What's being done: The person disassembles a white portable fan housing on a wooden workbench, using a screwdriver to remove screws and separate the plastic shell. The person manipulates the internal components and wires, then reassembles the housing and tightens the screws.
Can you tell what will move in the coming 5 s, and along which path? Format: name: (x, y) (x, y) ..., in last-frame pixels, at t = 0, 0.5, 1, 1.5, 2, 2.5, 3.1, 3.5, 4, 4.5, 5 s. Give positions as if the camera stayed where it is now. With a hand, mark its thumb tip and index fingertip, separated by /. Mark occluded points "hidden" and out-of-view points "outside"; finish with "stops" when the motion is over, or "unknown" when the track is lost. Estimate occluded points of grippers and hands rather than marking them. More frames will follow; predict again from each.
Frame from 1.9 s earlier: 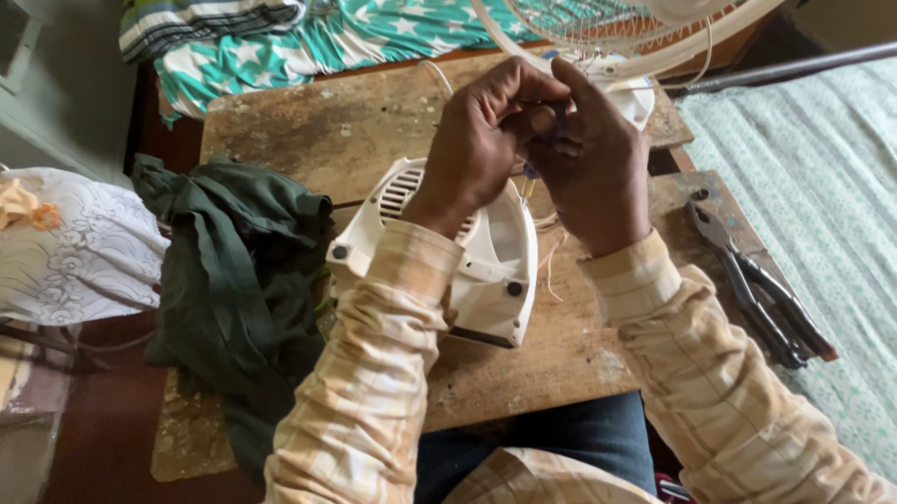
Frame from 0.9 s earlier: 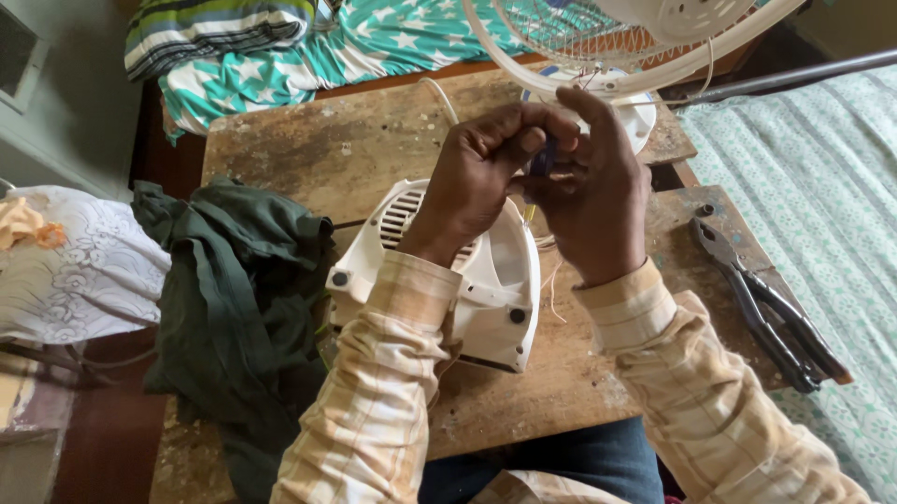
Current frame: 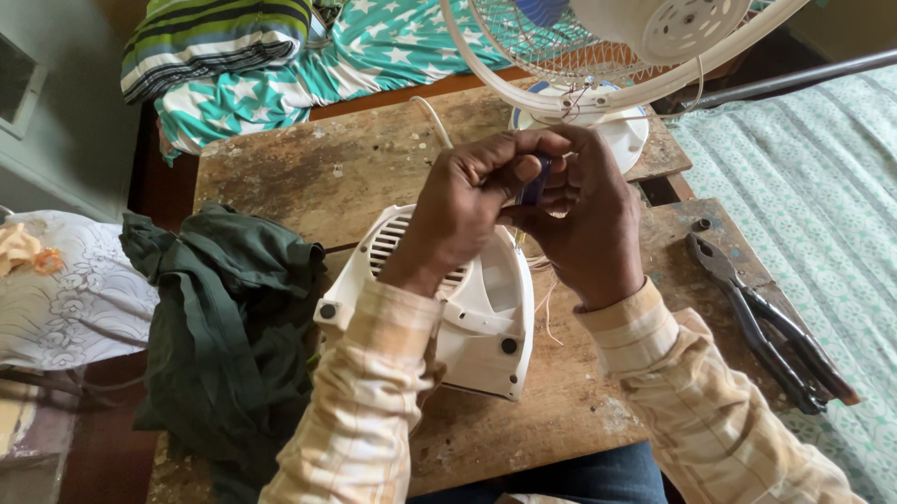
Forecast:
purple-handled screwdriver: (533, 190) (530, 210) (539, 176) (536, 202) (517, 202) (520, 142) (491, 155) (487, 181) (491, 181) (500, 182) (564, 180)
white plastic fan housing with vent grille: (448, 305) (448, 305) (448, 305) (448, 305) (434, 321) (430, 313) (424, 311) (424, 312) (423, 309) (427, 310) (440, 303)
left hand: (539, 166)/(557, 149) (554, 178)/(558, 164) (573, 177)/(559, 156) (558, 184)/(567, 172) (450, 241)/(449, 229) (454, 243)/(438, 216) (455, 251)/(434, 219) (447, 248)/(429, 215) (442, 226)/(441, 191) (444, 218)/(451, 203) (453, 217)/(451, 204)
right hand: (499, 206)/(543, 136) (519, 221)/(527, 117) (521, 196)/(557, 144) (501, 221)/(544, 146) (509, 206)/(525, 158) (511, 149)/(515, 130) (490, 161)/(490, 153) (464, 204)/(464, 193) (458, 210)/(468, 181) (456, 202)/(466, 187) (558, 153)/(555, 156)

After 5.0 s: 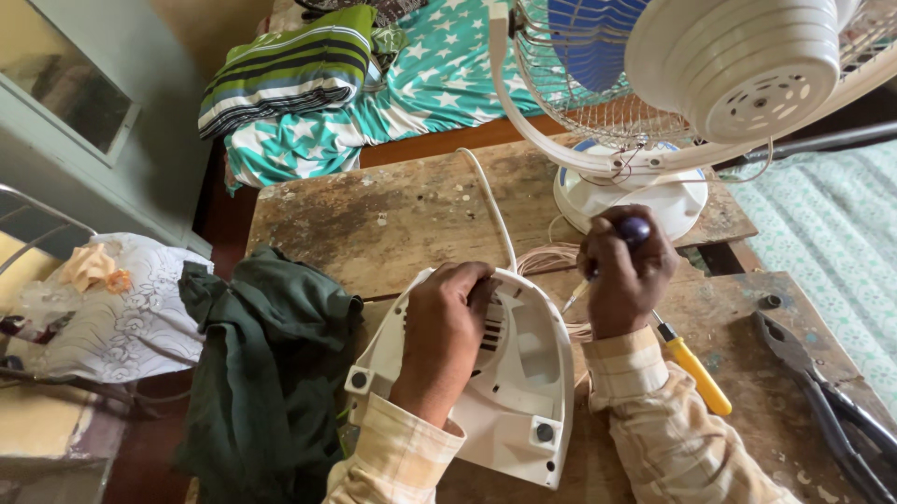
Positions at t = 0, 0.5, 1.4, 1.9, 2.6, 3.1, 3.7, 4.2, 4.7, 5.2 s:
purple-handled screwdriver: (611, 249) (641, 254) (644, 256) (645, 256) (581, 235) (504, 241) (488, 242) (481, 239) (494, 237) (489, 238)
white plastic fan housing with vent grille: (471, 375) (488, 366) (490, 364) (491, 362) (462, 388) (450, 392) stops
left hand: (489, 281)/(488, 268) (500, 271)/(506, 269) (508, 275)/(506, 264) (501, 273)/(504, 259) (463, 306)/(452, 283) (455, 305)/(444, 286) (455, 308)/(448, 299) (453, 309)/(449, 301) (458, 311)/(443, 295) (425, 329)/(392, 310)
right hand: (605, 221)/(602, 223) (690, 230)/(676, 235) (692, 229)/(677, 236) (693, 226)/(680, 235) (580, 227)/(592, 203) (495, 225)/(500, 196) (481, 236)/(476, 177) (452, 267)/(473, 166) (460, 247)/(496, 183) (464, 250)/(481, 196)

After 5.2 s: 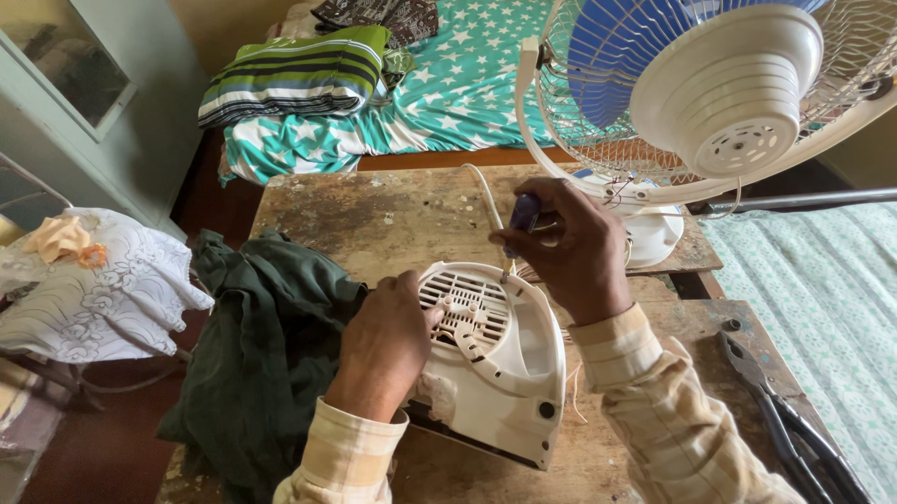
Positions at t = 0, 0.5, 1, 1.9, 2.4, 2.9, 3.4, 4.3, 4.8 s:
purple-handled screwdriver: (520, 224) (516, 235) (505, 239) (506, 234) (496, 234) (492, 233) (500, 231) (475, 242) (479, 241)
white plastic fan housing with vent grille: (471, 361) (473, 362) (473, 368) (491, 365) stops
left hand: (442, 307)/(411, 287) (443, 313)/(433, 258) (450, 318)/(431, 257) (507, 350)/(460, 270) (525, 378)/(451, 285) (521, 378)/(452, 289) (521, 379)/(454, 289) stops
right hand: (497, 233)/(519, 187) (510, 229)/(501, 181) (506, 228)/(493, 180) (479, 226)/(494, 185) (471, 242)/(480, 187) (468, 241)/(474, 186) (468, 232)/(480, 194) (463, 229)/(454, 196) (467, 225)/(448, 191)

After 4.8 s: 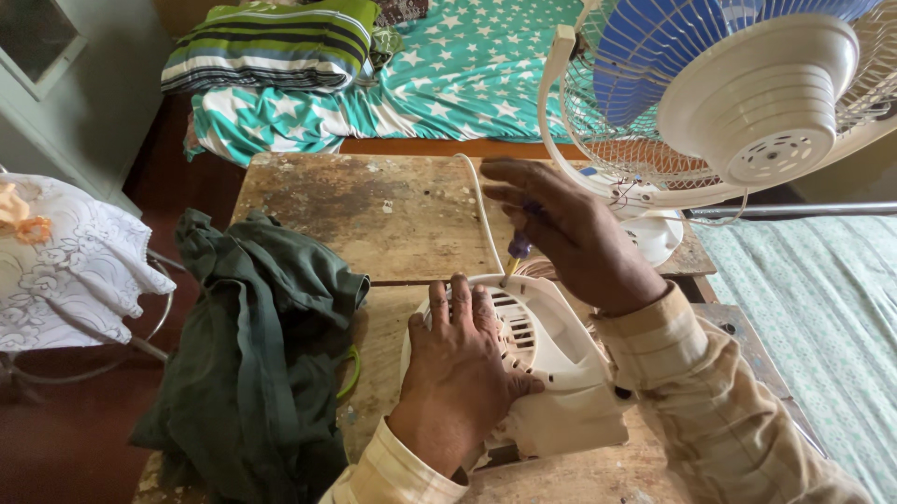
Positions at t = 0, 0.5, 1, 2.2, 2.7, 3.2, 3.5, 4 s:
purple-handled screwdriver: (523, 238) (527, 234) (527, 234) (523, 235) (532, 222) (529, 224) (526, 229) (535, 223)
right hand: (510, 220)/(492, 181) (516, 221)/(503, 172) (527, 224)/(503, 182) (519, 218)/(501, 184) (530, 217)/(522, 179) (492, 242)/(514, 161) (509, 235)/(508, 179) (518, 228)/(525, 165)

